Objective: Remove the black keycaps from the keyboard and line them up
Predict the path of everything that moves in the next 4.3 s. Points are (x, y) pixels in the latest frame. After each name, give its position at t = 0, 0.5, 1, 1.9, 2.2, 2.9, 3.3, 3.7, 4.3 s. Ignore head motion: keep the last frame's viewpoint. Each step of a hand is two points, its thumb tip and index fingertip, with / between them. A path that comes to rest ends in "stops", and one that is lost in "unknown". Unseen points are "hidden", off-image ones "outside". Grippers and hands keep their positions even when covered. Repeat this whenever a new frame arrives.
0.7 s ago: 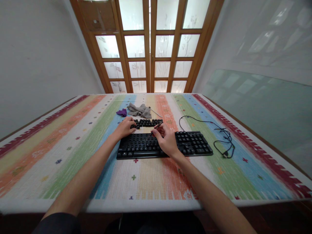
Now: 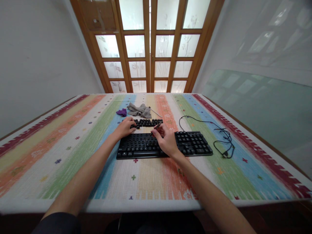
thin metal keycap puller: (157, 127) (157, 127) (156, 129) (148, 127) (154, 128) (153, 131) (153, 132) (155, 129) (156, 129)
black keycap: hidden hidden hidden hidden (150, 136) (148, 136) (148, 138) (148, 139) (143, 138)
left hand: (135, 129)/(136, 128) (135, 129)/(136, 128) (140, 134)/(140, 134) (143, 143)/(148, 141) (141, 142)/(148, 138) (147, 148)/(148, 136) (147, 148)/(147, 141) (147, 147)/(146, 142) (144, 140)/(144, 136)
right hand: (153, 130)/(154, 130) (152, 130)/(154, 131) (153, 133)/(153, 133) (146, 132)/(148, 133) (152, 128)/(153, 129) (152, 134)/(152, 133) (151, 134)/(153, 134) (153, 131)/(154, 131) (153, 130)/(155, 130)

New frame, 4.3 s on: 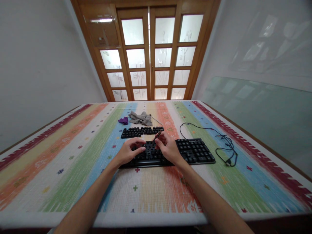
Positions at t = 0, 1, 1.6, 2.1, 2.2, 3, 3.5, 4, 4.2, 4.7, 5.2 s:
black keycap: (145, 146) (144, 137) (143, 135) stops
left hand: (146, 148)/(145, 145) (144, 139)/(146, 140) (143, 137)/(143, 138) (142, 137)/(143, 135) (141, 137)/(142, 134) (149, 152)/(153, 151) (149, 153)/(155, 151) (149, 153)/(156, 150) (151, 152)/(155, 148) (153, 152)/(153, 140) (152, 153)/(152, 144)
right hand: (154, 139)/(156, 139) (153, 139)/(157, 139) (153, 140)/(156, 140) (154, 138)/(157, 139) (156, 138)/(158, 138) (157, 143)/(158, 143) (151, 147)/(153, 146) (150, 143)/(153, 141) (152, 140)/(156, 139) (155, 141)/(157, 138) (156, 141)/(158, 138)

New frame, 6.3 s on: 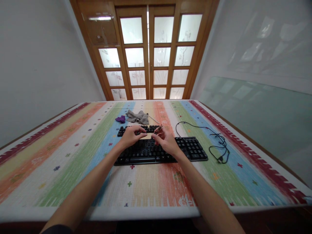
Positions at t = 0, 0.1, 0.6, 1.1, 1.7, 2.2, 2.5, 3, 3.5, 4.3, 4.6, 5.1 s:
thin metal keycap puller: (158, 129) (157, 129) (157, 130) (157, 130) (157, 131) (158, 131) (158, 134) (158, 135) (153, 135) (155, 132) stops
left hand: (147, 134)/(146, 133) (149, 135)/(148, 134) (145, 138)/(145, 138) (142, 137)/(144, 138) (142, 135)/(143, 136) (140, 136)/(141, 133) (140, 136)/(141, 133) (141, 135)/(141, 133) (147, 146)/(148, 146) (150, 148)/(151, 135) (150, 149)/(151, 136) (149, 146)/(149, 142)
right hand: (152, 135)/(155, 134) (151, 135)/(155, 134) (150, 136)/(154, 135) (150, 136)/(154, 134) (150, 136)/(154, 135) (153, 137)/(156, 135) (153, 141)/(156, 138) (154, 142)/(156, 138) (150, 143)/(151, 140) (153, 135)/(154, 132) (154, 138)/(154, 134) (151, 138)/(153, 135)

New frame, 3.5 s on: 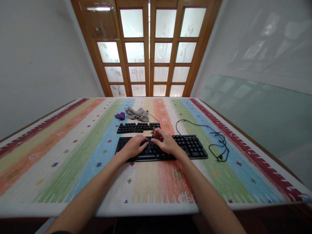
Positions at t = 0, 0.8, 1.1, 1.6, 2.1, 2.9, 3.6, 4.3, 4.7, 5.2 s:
thin metal keycap puller: (154, 133) (156, 130) (156, 132) (157, 131) (163, 125) (163, 125) (160, 127) (163, 128) (162, 132) (159, 133)
black keycap: hidden (152, 135) (152, 137) (150, 140) (140, 130) (146, 133) stops
left hand: (148, 143)/(148, 144) (151, 146)/(152, 133) (151, 147)/(152, 134) (150, 144)/(150, 139) (141, 131)/(139, 127) (145, 134)/(147, 136) (145, 132)/(145, 133) (146, 133)/(146, 133) (153, 147)/(154, 146) (153, 147)/(155, 147)
right hand: (151, 140)/(152, 137) (154, 132)/(155, 129) (155, 135)/(155, 131) (152, 136)/(154, 133) (157, 130)/(160, 128) (157, 131)/(160, 128) (155, 132)/(158, 131) (158, 136)/(161, 133) (158, 140)/(161, 137) (154, 141)/(159, 137)

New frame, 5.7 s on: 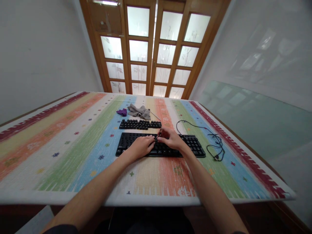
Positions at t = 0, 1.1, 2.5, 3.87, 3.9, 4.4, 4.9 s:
thin metal keycap puller: (159, 133) (170, 134) (176, 131) (174, 132) (174, 132) (170, 134) (168, 133)
black keycap: (157, 141) (161, 140) (153, 128) hidden hidden (152, 128) (152, 128)
left hand: (154, 144)/(156, 143) (161, 148)/(161, 139) (152, 130)/(154, 129) (154, 132)/(154, 133) (155, 134)/(154, 134) (156, 142)/(158, 141) (156, 143)/(158, 142)
right hand: (155, 140)/(159, 137) (168, 138)/(168, 136) (170, 134)/(172, 133) (170, 137)/(171, 136) (170, 137)/(171, 136) (166, 139)/(168, 138) (165, 138)/(166, 136)

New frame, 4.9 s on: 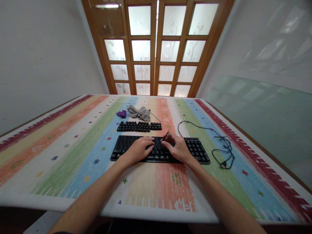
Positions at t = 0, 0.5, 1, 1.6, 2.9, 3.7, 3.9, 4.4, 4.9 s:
thin metal keycap puller: (165, 136) (167, 131) (168, 135) (169, 135) (174, 134) (176, 132) (177, 132) (175, 134) (170, 137)
black keycap: hidden (164, 140) (162, 140) (161, 142) (154, 130) stops
left hand: (153, 147)/(156, 146) (154, 146)/(156, 146) (160, 149)/(162, 139) (158, 148)/(158, 143) (155, 133)/(155, 134) (152, 131)/(152, 133) (152, 131)/(153, 132) (152, 131)/(153, 130) (157, 144)/(157, 143)
right hand: (162, 142)/(163, 140) (162, 134)/(165, 135) (165, 139)/(165, 136) (165, 139)/(167, 137) (167, 136)/(170, 136) (169, 135)/(172, 135) (169, 135)/(172, 135) (170, 139)/(171, 137) (166, 143)/(168, 141)

